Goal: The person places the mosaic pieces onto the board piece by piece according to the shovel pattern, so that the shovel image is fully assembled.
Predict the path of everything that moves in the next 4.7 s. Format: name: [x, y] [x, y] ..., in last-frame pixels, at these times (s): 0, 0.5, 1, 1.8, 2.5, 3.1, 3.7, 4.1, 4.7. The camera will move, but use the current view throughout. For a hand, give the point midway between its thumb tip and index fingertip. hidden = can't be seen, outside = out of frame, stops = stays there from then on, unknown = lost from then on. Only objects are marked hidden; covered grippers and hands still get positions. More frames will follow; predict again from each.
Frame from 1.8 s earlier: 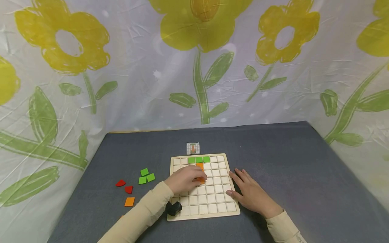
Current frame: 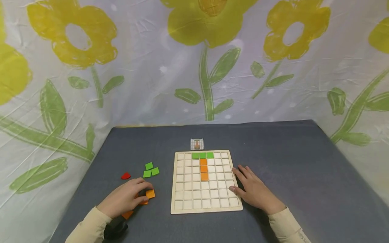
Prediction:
orange square tile: [150, 194] [151, 194] [154, 191] [190, 186] [197, 185] stops
left hand: [149, 193] [149, 198] [154, 192] [188, 186] [194, 186] [175, 183] [142, 189] [138, 195] [139, 192]

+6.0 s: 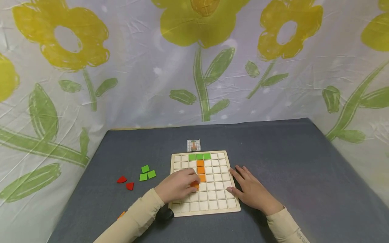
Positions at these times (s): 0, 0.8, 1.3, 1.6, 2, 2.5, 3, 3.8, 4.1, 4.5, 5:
orange square tile: [194, 183] [203, 186] stops
orange square tile: [122, 215] [122, 215] [122, 215] [122, 215] [122, 215] [122, 215] [122, 215] [125, 214] [141, 195] [169, 180] [194, 177]
left hand: [194, 185] [202, 187] [201, 188] [192, 185] [171, 189] [144, 199] [129, 214] [126, 215] [142, 194] [167, 180] [189, 180]

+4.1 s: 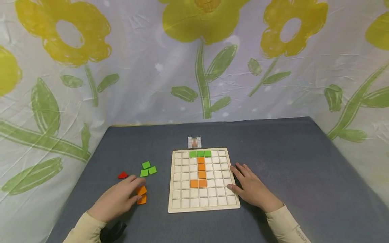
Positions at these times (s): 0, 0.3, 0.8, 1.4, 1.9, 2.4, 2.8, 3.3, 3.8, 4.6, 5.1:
orange square tile: [142, 191] [170, 177] [194, 174] [210, 182] stops
orange square tile: [142, 200] [142, 200] [142, 200] [142, 200] [142, 200] [142, 200] [142, 200] [142, 199] [142, 199] [146, 195] [171, 187]
left hand: [142, 190] [167, 177] [189, 176] [204, 183] [207, 183] [204, 183] [189, 183] [161, 192] [144, 200] [147, 196] [169, 189]

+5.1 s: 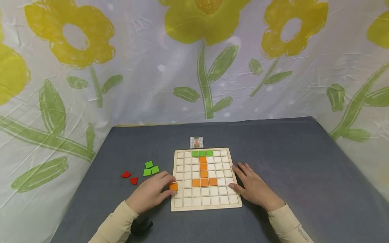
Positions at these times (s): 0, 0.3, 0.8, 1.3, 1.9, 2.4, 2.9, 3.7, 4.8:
orange square tile: [173, 186] [186, 186] [204, 190] stops
left hand: [172, 188] [182, 187] [200, 191] [202, 192] [202, 191] [197, 187] [168, 165] [150, 163] [152, 162]

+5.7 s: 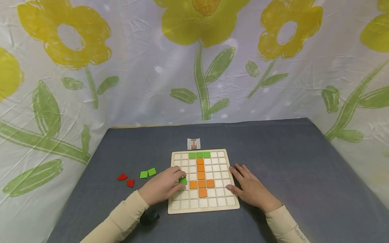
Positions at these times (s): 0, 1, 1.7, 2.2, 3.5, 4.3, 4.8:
green square tile: [182, 181] [194, 194] stops
green square tile: [151, 171] [151, 171] [151, 171] [151, 171] [152, 171] [155, 171] [172, 173]
left hand: [182, 180] [193, 194] [193, 194] [192, 192] [151, 171] [154, 171] [170, 172]

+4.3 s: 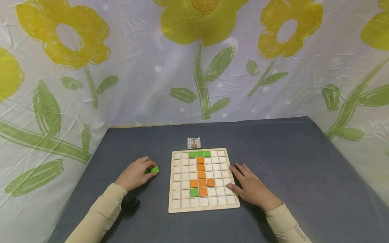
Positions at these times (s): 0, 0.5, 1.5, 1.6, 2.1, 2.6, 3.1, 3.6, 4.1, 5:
green square tile: [155, 170] [172, 172] [210, 185] [210, 188] [211, 192] stops
left hand: [154, 170] [171, 171] [204, 187] [205, 189] [206, 192] [208, 193] [208, 193] [198, 190] [166, 171] [145, 173]

